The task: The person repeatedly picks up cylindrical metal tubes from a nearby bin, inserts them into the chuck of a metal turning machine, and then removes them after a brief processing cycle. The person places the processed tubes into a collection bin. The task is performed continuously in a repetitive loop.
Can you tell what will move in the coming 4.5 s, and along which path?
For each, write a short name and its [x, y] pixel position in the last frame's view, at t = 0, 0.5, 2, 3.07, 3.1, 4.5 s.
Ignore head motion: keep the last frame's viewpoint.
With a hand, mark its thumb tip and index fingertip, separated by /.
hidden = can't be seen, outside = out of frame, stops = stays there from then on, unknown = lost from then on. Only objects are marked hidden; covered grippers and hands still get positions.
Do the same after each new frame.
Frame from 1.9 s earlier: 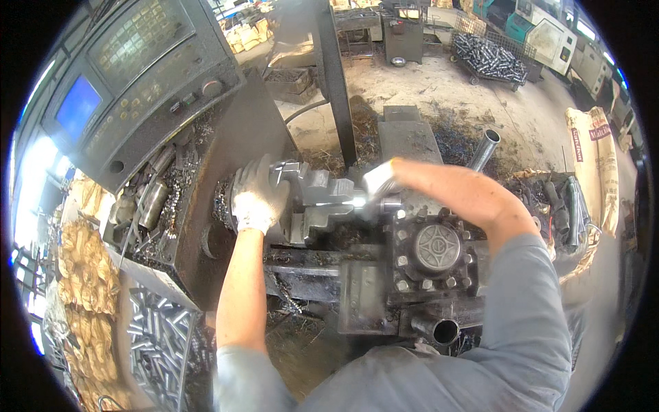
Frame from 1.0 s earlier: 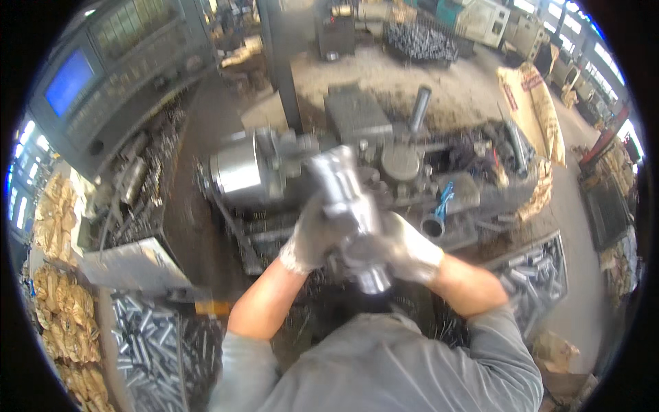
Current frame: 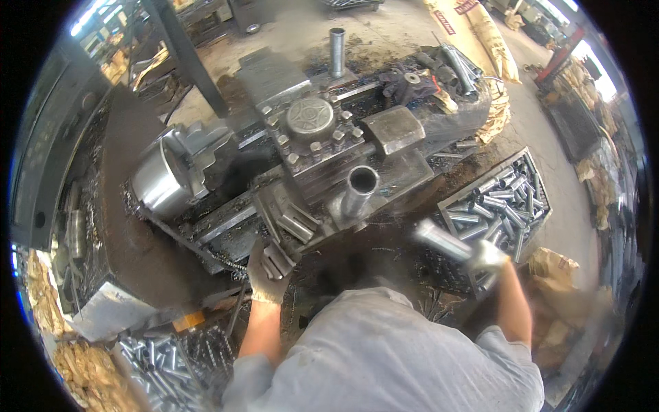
shiny steel tube: [357, 193] [351, 189] [240, 128] [224, 134] [224, 134] hidden
steel split-sleeve half: [275, 263] [302, 265] hidden hidden hidden hidden
left hand: [255, 240]/[271, 238] [284, 241]/[308, 240] [216, 330]/[224, 326] [98, 198]/[76, 187] [95, 185]/[71, 173] [515, 380]/[515, 369]
right hand: [460, 261]/[461, 248] [343, 216]/[345, 185] [268, 137]/[260, 123] [376, 200]/[375, 188] [378, 203]/[376, 191] [311, 402]/[306, 399]

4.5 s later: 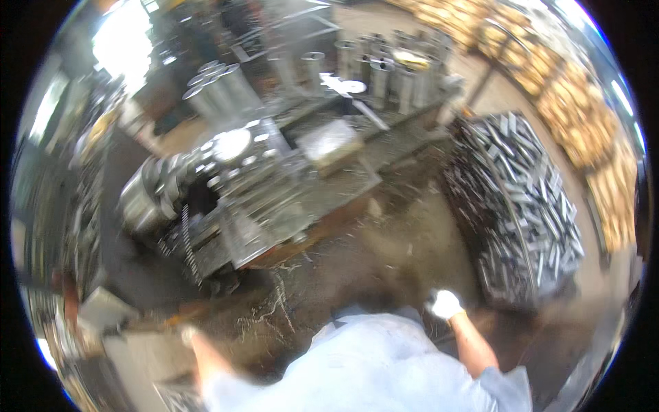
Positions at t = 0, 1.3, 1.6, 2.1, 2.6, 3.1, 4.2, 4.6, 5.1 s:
shiny steel tube: hidden [505, 164] [501, 170] [418, 227] [236, 277] [225, 224] [221, 219] stops
shiny steel tube: hidden hidden [523, 223] [526, 197] [322, 211] [283, 202] stops
shiny steel tube: hidden hidden hidden hidden [190, 162] [190, 162] [208, 158] [229, 127] [195, 261]
steel split-sleeve half: hidden hidden hidden hidden hidden hidden hidden [236, 118] [204, 264]
left hand: [172, 315]/[177, 321] [500, 170]/[506, 164] [503, 178]/[507, 176] [425, 234]/[406, 230] [257, 267]/[245, 266] [247, 222]/[221, 217] [152, 197]/[133, 188] [158, 196]/[136, 186] [195, 268]/[190, 240]
right hand: [425, 304]/[427, 298] [521, 227]/[520, 227] [518, 228]/[518, 227] [518, 212]/[522, 206] [321, 239]/[311, 212] [296, 223]/[291, 201] [222, 159]/[227, 157] [246, 108]/[233, 102] [225, 279]/[233, 262]

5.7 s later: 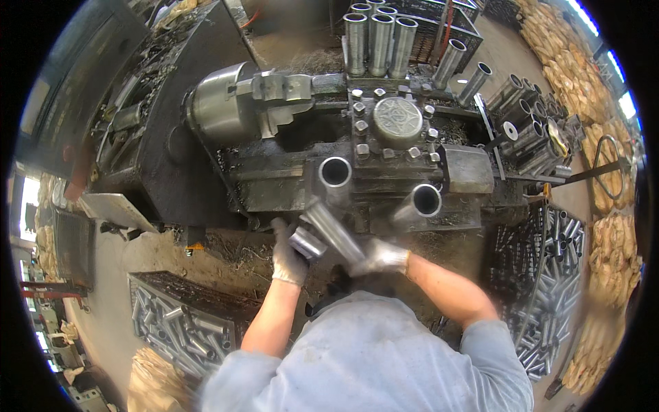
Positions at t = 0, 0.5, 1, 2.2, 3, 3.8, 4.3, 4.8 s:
shiny steel tube: [416, 207] [386, 216] [283, 248] [330, 68] [320, 93] [327, 89] stops
shiny steel tube: [335, 233] [432, 231] [412, 210] [412, 210] [412, 210] [412, 210] [412, 210] [362, 282]
steel split-sleeve half: [307, 243] [322, 217] [283, 253] [337, 74] hidden hidden hidden hidden
steel split-sleeve half: hidden hidden [320, 215] [334, 62] hidden hidden hidden hidden
left hand: [277, 215]/[302, 217] [397, 231]/[375, 194] [249, 228]/[280, 220] [276, 197]/[274, 187] [187, 265]/[198, 267] [106, 124]/[86, 115] [242, 243]/[236, 231] [321, 353]/[313, 347]
right hand: [346, 272]/[346, 259] [422, 246]/[421, 215] [391, 248]/[393, 234] [369, 77]/[352, 52] [338, 111]/[340, 102] [478, 200]/[480, 184] [450, 241]/[453, 216] [357, 272]/[363, 261]

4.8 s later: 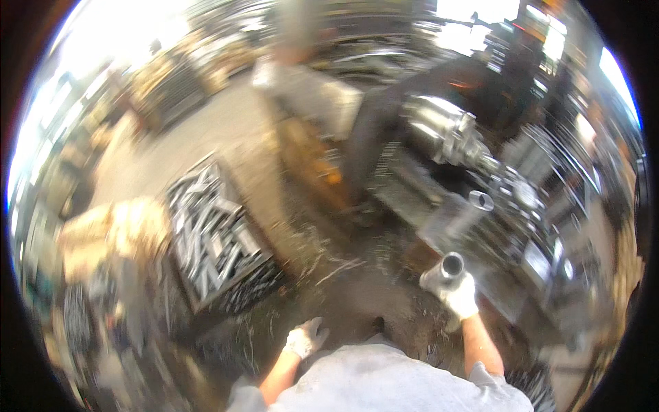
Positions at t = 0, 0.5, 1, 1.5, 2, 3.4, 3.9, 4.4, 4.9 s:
shiny steel tube: hidden outside outside outside outside outside [92, 408] outside outside
shiny steel tube: [446, 273] [190, 382] [151, 401] [144, 405] stops
steel split-sleeve half: hidden hidden hidden hidden hidden hidden [97, 403] outside outside
left hand: [326, 331]/[321, 322] outside outside outside unknown
right hand: [433, 276]/[440, 274] [210, 386]/[204, 373] [166, 405]/[158, 397] [111, 403]/[111, 402] [111, 396]/[111, 391] outside [107, 410]/[89, 399] outside outside/[211, 406]

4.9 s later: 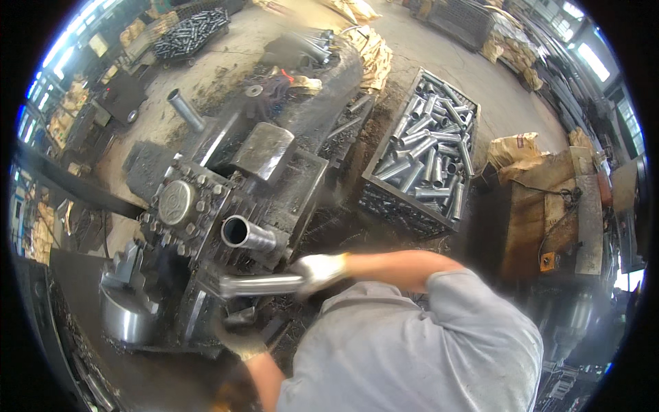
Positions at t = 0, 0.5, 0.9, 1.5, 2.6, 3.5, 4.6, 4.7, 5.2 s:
shiny steel tube: [268, 285] [399, 171] [389, 177] hidden hidden hidden hidden hidden hidden
shiny steel tube: [248, 235] [248, 235] [248, 235] [249, 319] [122, 225] [157, 231] [138, 241] [138, 241] hidden
steel split-sleeve half: [240, 315] [226, 335] [237, 335] [255, 333] [130, 223] hidden hidden hidden hidden
steel split-sleeve half: hidden [238, 300] [238, 300] hidden [116, 219] hidden hidden hidden hidden
left hand: [214, 314]/[218, 299] [229, 326]/[215, 318] [225, 338]/[222, 329] [220, 328]/[236, 312] [192, 264]/[184, 258] outside/[247, 406] [67, 327]/[47, 327] [62, 319]/[44, 319] [332, 373]/[333, 373]
right hand: [302, 296]/[302, 283] [408, 188]/[413, 185] [393, 183]/[398, 181] [263, 304]/[231, 296] [137, 203]/[121, 198] [170, 234]/[165, 220] [251, 314]/[232, 307] [255, 312]/[236, 306] [285, 350]/[271, 351]

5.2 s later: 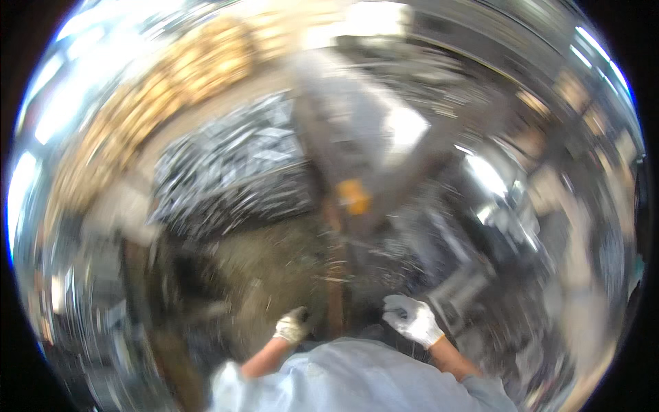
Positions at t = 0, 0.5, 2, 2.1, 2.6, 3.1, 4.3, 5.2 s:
steel plug gauge with handle: hidden [91, 326] hidden hidden [92, 353] [95, 393] [122, 399] [121, 397]
left hand: [314, 318]/[310, 314] outside outside outside [93, 398]/[90, 395] [108, 406]/outside outside outside/[130, 411]
right hand: [385, 316]/[387, 300] [209, 359]/[205, 349] [110, 337]/[110, 336] [116, 320]/[116, 318] [92, 334]/[91, 331] [100, 380]/[97, 376] [124, 384]/[125, 385] [123, 384]/[123, 385]

